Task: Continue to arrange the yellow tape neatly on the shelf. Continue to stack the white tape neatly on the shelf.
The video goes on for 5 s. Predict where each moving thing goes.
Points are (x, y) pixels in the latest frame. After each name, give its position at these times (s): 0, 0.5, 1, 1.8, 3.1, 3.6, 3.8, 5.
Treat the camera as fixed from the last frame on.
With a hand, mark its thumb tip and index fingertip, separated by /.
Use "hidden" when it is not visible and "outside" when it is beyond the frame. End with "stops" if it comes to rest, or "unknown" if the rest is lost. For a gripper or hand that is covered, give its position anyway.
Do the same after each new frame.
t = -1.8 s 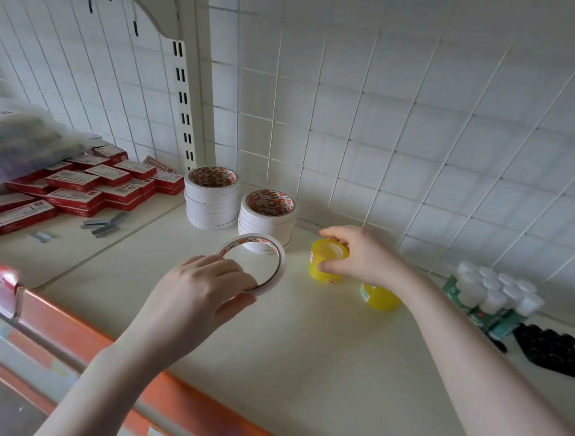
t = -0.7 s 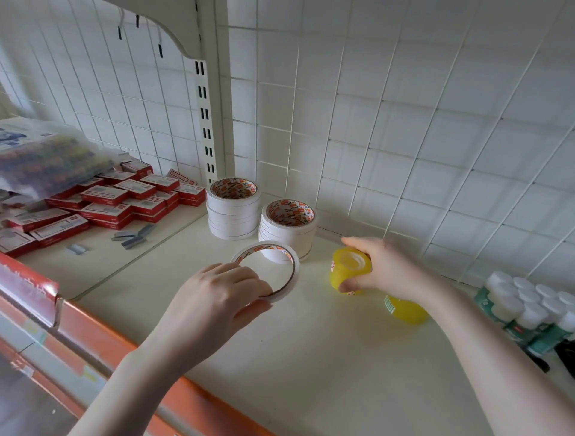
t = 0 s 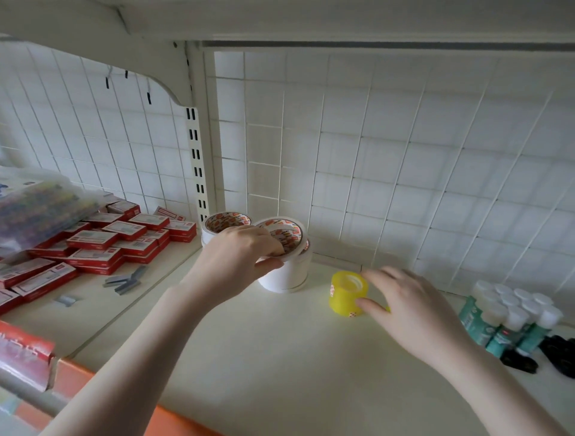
thin white tape roll: (279, 238) (291, 239) stops
left hand: (280, 264)/(274, 263) (299, 252)/(292, 253) (294, 252)/(291, 254) (291, 252)/(295, 253) (406, 400)/(379, 358) outside outside outside
right hand: (351, 294)/(356, 272) (361, 311)/(371, 290) (364, 313)/(375, 288) (365, 311)/(375, 289) outside outside outside unknown

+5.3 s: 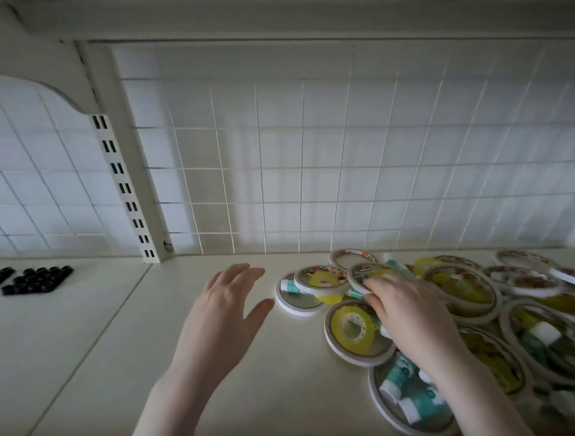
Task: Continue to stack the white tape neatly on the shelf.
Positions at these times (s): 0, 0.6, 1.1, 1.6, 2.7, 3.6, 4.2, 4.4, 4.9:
thin white tape roll: (322, 279) (327, 280) (328, 280) (294, 270) outside outside outside outside outside
thin white tape roll: (373, 278) (414, 267) (432, 281) (420, 282) outside outside outside outside outside
left hand: (273, 296)/(266, 263) (313, 277)/(320, 256) (318, 301)/(319, 296) (301, 305)/(296, 300) outside outside outside outside outside
right hand: (370, 307)/(373, 303) (411, 304)/(410, 293) (428, 323)/(427, 306) (416, 321)/(417, 303) outside outside outside outside outside

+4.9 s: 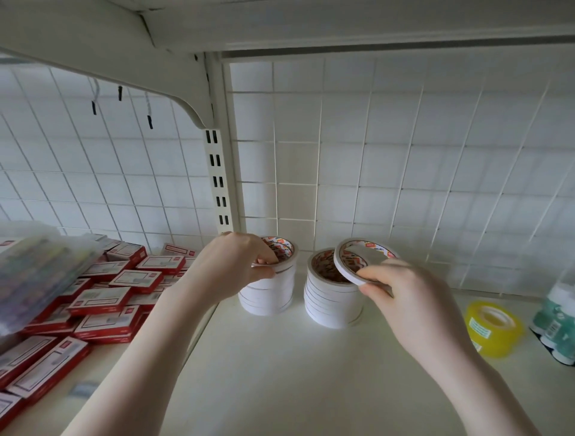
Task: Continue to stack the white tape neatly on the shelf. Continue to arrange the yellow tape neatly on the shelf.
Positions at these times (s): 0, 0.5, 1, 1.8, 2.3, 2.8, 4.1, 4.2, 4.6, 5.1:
thin white tape roll: (367, 263) (360, 260) (339, 263) stops
left hand: (275, 267)/(274, 264) (270, 270)/(274, 269) (269, 274)/(277, 255) (259, 294)/(266, 264) (269, 327)/(264, 286) (371, 410)/(345, 354) unknown
right hand: (363, 283)/(364, 287) (358, 281)/(361, 285) (339, 278)/(337, 280) (333, 279)/(337, 279) (414, 305)/(414, 286) (563, 420)/(557, 395) unknown

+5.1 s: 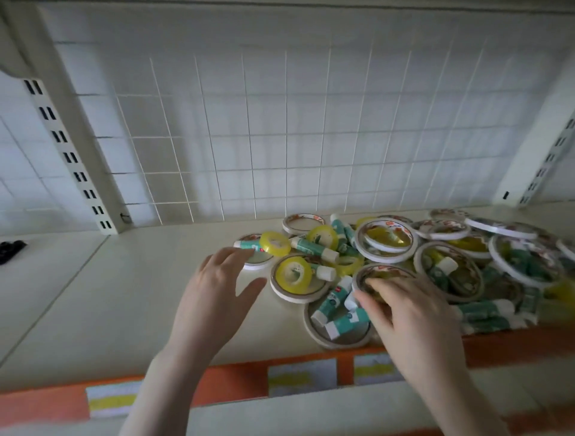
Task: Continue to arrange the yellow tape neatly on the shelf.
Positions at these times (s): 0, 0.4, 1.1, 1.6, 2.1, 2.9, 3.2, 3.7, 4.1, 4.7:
thin white tape roll: (386, 283) (383, 284) (385, 268) (383, 263) (314, 267) outside outside outside outside outside
small yellow tape roll: (293, 274) (293, 274) (294, 273) (296, 261) (205, 300) outside outside outside outside outside
left hand: (263, 280)/(253, 256) (262, 288)/(251, 261) (312, 279)/(299, 242) (310, 270)/(300, 230) (227, 307)/(206, 265) outside outside outside outside outside
right hand: (361, 294)/(373, 293) (370, 310)/(373, 306) (380, 303)/(381, 294) (377, 298)/(378, 283) (312, 293)/(310, 290) outside outside outside outside outside

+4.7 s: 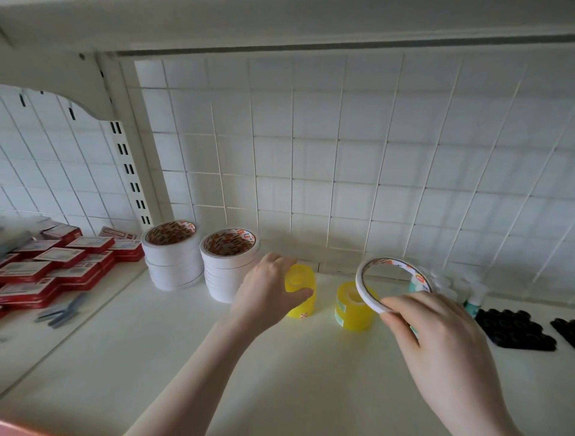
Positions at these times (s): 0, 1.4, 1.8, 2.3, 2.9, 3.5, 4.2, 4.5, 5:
thin white tape roll: (394, 286) (389, 291) (377, 277) (271, 234) (223, 240) stops
left hand: (313, 283)/(299, 250) (310, 291)/(298, 255) (297, 287)/(289, 254) (183, 313)/(172, 289) (146, 326)/(137, 303) (149, 327)/(140, 305) (152, 333)/(144, 309) (152, 332)/(146, 307) (218, 344)/(203, 315)
right hand: (390, 308)/(388, 313) (385, 316)/(382, 316) (371, 300)/(369, 304) (266, 257)/(266, 257) (223, 251)/(224, 252) (224, 252)/(221, 255) (225, 248)/(227, 255) (223, 249)/(221, 244) (361, 313)/(366, 297)

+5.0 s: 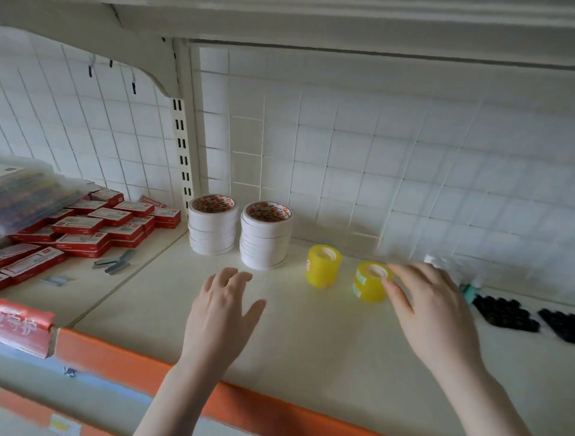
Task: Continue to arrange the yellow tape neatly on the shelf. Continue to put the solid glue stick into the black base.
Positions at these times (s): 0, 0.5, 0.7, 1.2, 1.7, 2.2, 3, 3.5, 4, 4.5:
left hand: (262, 298)/(248, 274) (549, 400)/(517, 360) outside outside outside outside outside outside outside outside
right hand: (389, 281)/(392, 271) outside outside outside outside outside outside unknown

